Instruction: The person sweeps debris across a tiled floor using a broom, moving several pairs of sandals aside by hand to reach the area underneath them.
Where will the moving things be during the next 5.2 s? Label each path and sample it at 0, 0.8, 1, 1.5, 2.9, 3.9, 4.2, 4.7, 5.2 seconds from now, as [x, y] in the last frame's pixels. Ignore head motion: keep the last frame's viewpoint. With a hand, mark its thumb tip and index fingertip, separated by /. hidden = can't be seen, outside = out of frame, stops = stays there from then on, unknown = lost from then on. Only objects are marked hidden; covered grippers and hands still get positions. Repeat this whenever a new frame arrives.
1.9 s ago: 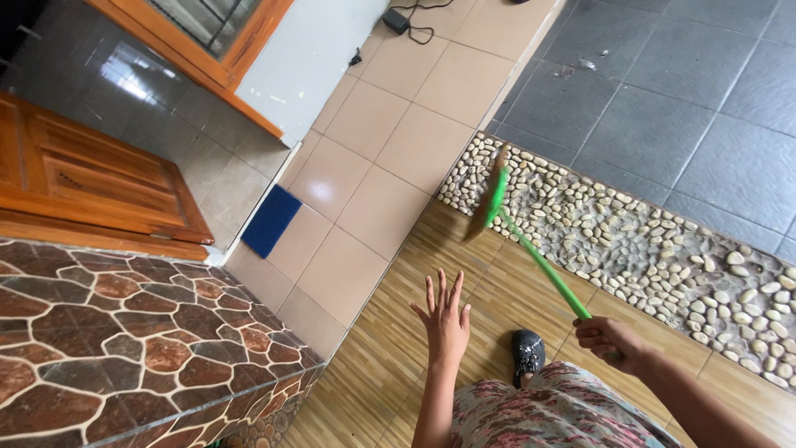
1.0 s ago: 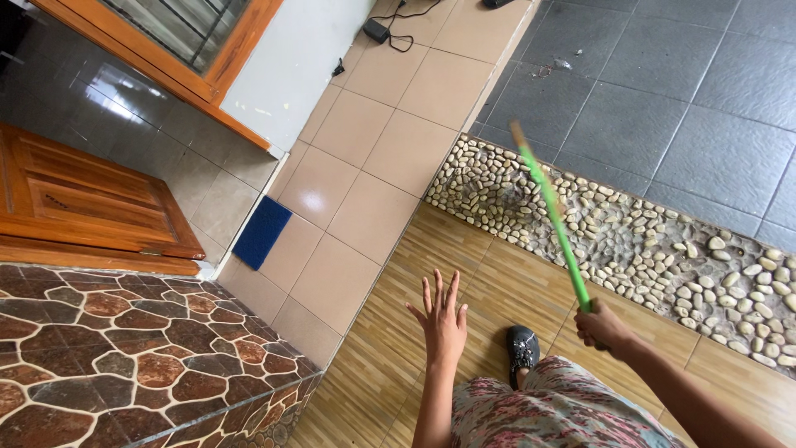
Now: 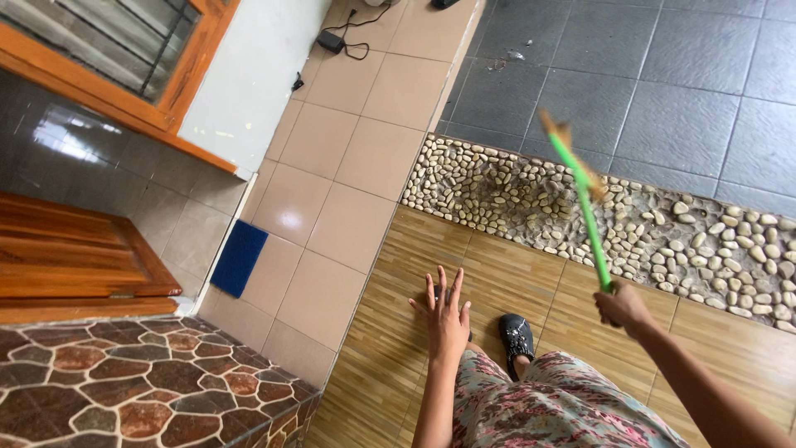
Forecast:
green-handled straw broom: [585, 202] [526, 162] [471, 165] [364, 236] [453, 146] [498, 160] [476, 166] [540, 231] [660, 204]
left hand: [469, 303]/[461, 270] [369, 255]/[356, 227] [356, 246]/[343, 218] [333, 224]/[319, 197] [336, 215]/[325, 188] [357, 213]/[348, 184] [389, 214]/[386, 183] [455, 224]/[458, 190] [527, 244]/[544, 213]
right hand: [594, 297]/[599, 295] [522, 235]/[526, 243] [487, 253]/[495, 254] [420, 248]/[413, 257] [460, 207]/[464, 213] [510, 212]/[507, 218] [489, 257]/[487, 255] [602, 275]/[590, 279] [696, 353]/[681, 346]

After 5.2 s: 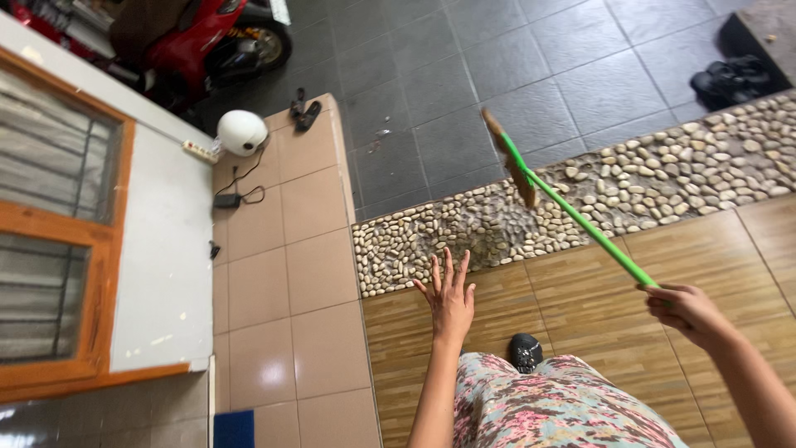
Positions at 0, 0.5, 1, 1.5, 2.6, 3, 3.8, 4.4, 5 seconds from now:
green-handled straw broom: [547, 190] outside [603, 203] [675, 144] [653, 122] [630, 141] [682, 124] [631, 62] [491, 90]
left hand: [473, 285]/[468, 253] [528, 278]/[533, 243] [544, 223]/[553, 188] [538, 171]/[550, 135] [548, 152]/[559, 118] [564, 134]/[569, 98] [580, 131]/[578, 96] [542, 131]/[535, 97] [443, 119]/[433, 91]
right hand: [654, 288]/[642, 288] [771, 363]/[773, 365] [596, 267]/[596, 270] [687, 255]/[674, 255] [689, 237]/[682, 238] [632, 198]/[639, 201] [671, 176]/[674, 180] [684, 141]/[684, 143] [539, 118]/[532, 126]

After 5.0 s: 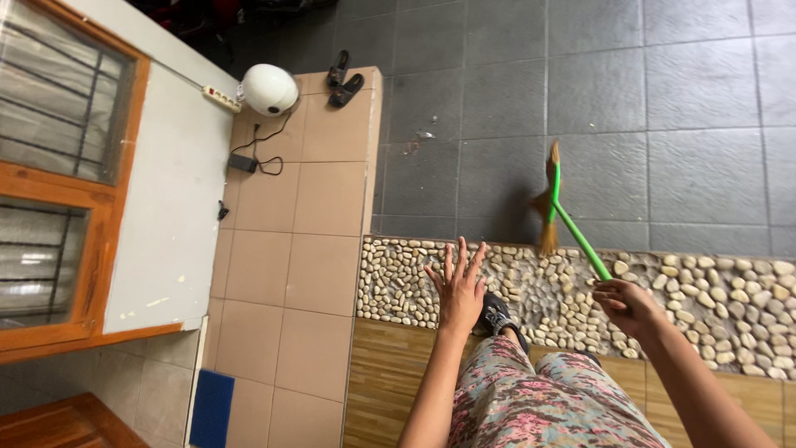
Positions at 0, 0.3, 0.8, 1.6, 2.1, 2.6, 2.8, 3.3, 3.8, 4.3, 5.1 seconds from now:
green-handled straw broom: [561, 213] [520, 165] [391, 174] [375, 178] [392, 180] [404, 192] [440, 169] [455, 186] [472, 199] [493, 179] [542, 198]
left hand: [485, 279]/[483, 245] [436, 273]/[429, 241] [403, 272]/[383, 244] [395, 245]/[377, 228] [407, 245]/[386, 224] [416, 240]/[396, 217] [417, 241]/[397, 216] [430, 225]/[412, 198] [451, 217]/[435, 189] [467, 212]/[457, 179] [488, 191]/[485, 157]
right hand: [605, 283]/[594, 284] [554, 273]/[555, 274] [462, 222]/[459, 228] [422, 211]/[422, 221] [445, 205]/[446, 215] [485, 225]/[488, 227] [498, 207]/[506, 209] [530, 216]/[539, 220] [572, 229]/[576, 236] [601, 243]/[599, 243] [660, 243]/[658, 247]

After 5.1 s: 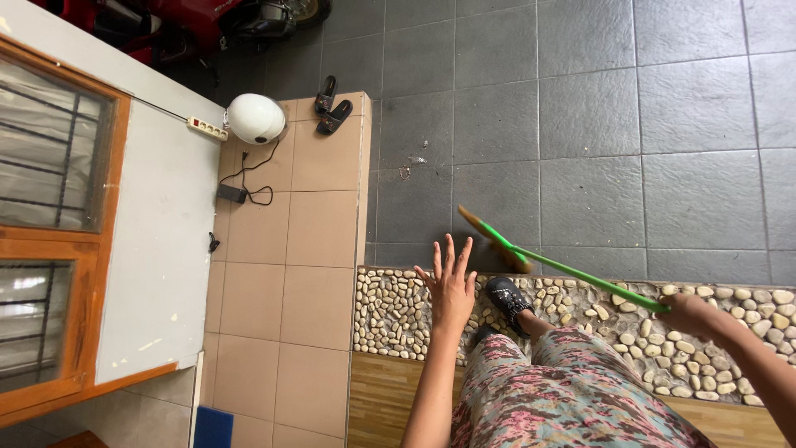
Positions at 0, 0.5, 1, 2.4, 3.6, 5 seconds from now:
green-handled straw broom: [532, 255] [597, 203] [629, 230] [490, 144] [384, 148] [439, 130]
left hand: [475, 272]/[470, 239] [473, 273]/[470, 240] [475, 259]/[472, 225] [354, 215]/[344, 184] [318, 201]/[311, 172] [360, 122]/[356, 92]
right hand: [655, 312]/[653, 313] [709, 315]/[720, 307] [613, 278]/[611, 282] [497, 240]/[506, 247] [405, 229]/[412, 230] [491, 172]/[494, 179]

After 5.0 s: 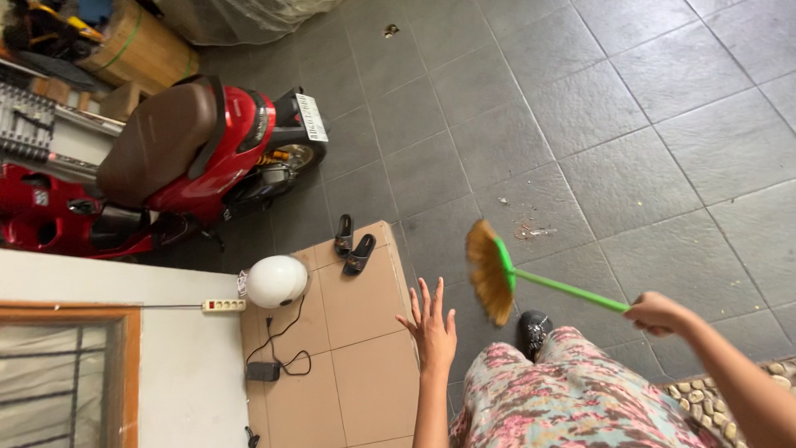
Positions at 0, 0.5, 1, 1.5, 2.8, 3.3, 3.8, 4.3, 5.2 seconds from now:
green-handled straw broom: [525, 275] [573, 195] [463, 229] [538, 164] [448, 132] [487, 171] [442, 103] [416, 102] [424, 12]
left hand: [452, 312]/[440, 280] [474, 261]/[467, 228] [439, 213]/[436, 180] [416, 195]/[416, 165] [411, 166]/[414, 137] [395, 171]/[397, 143] [403, 143]/[405, 116] [402, 91]/[401, 69] outside
right hand: [621, 317]/[628, 325] [611, 305]/[617, 312] [528, 279]/[532, 280] [527, 245]/[537, 249] [465, 226]/[473, 227] [530, 225]/[533, 235] [462, 182]/[468, 183] [458, 128]/[461, 132] [462, 66]/[466, 73]

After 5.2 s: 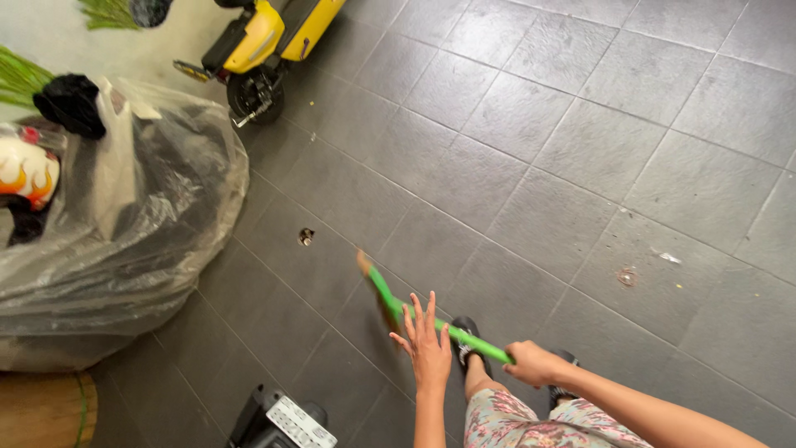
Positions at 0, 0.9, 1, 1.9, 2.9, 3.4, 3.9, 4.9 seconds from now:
green-handled straw broom: [403, 311] [433, 191] [450, 173] [557, 236] outside [732, 318] [743, 303] [764, 275]
left hand: [448, 325]/[431, 294] [347, 292]/[338, 265] [353, 283]/[344, 254] [436, 264]/[438, 233] [622, 319]/[653, 292] [615, 317]/[644, 289] [627, 262]/[664, 236] [611, 172]/[647, 144]
right hand: [506, 367]/[510, 364] [485, 241]/[492, 248] [478, 240]/[484, 242] [601, 318]/[607, 317] outside [715, 422]/[702, 426] unknown

